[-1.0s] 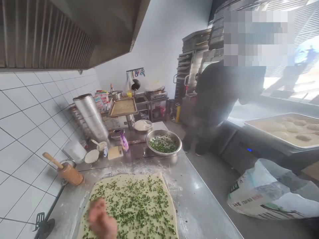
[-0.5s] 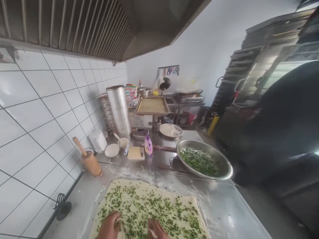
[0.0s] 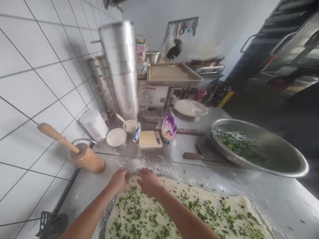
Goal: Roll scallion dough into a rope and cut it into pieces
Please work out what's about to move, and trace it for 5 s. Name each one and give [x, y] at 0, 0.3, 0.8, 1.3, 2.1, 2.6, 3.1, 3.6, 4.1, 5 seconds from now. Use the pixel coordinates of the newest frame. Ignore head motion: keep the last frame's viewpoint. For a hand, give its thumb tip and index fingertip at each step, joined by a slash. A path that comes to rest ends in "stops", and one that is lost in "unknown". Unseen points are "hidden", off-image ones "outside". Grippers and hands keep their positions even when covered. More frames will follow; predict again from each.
dough sheet topped with scallions: [177, 216] [177, 225] [176, 236] outside outside outside outside outside outside outside
left hand: [127, 176]/[129, 177] [128, 182]/[130, 185] [153, 209]/[161, 188] [199, 226]/[209, 207] outside/[231, 212] [135, 199]/[136, 183] [126, 186]/[129, 187] [132, 204]/[137, 188] [152, 218]/[155, 193] outside/[197, 206]
right hand: [138, 179]/[138, 176] [142, 184]/[142, 183] [177, 195]/[177, 191] [217, 211]/[212, 205] outside/[267, 233] [143, 202]/[143, 192] [138, 189]/[135, 186] [149, 198]/[137, 193] [161, 197]/[159, 196] [205, 212]/[198, 204]

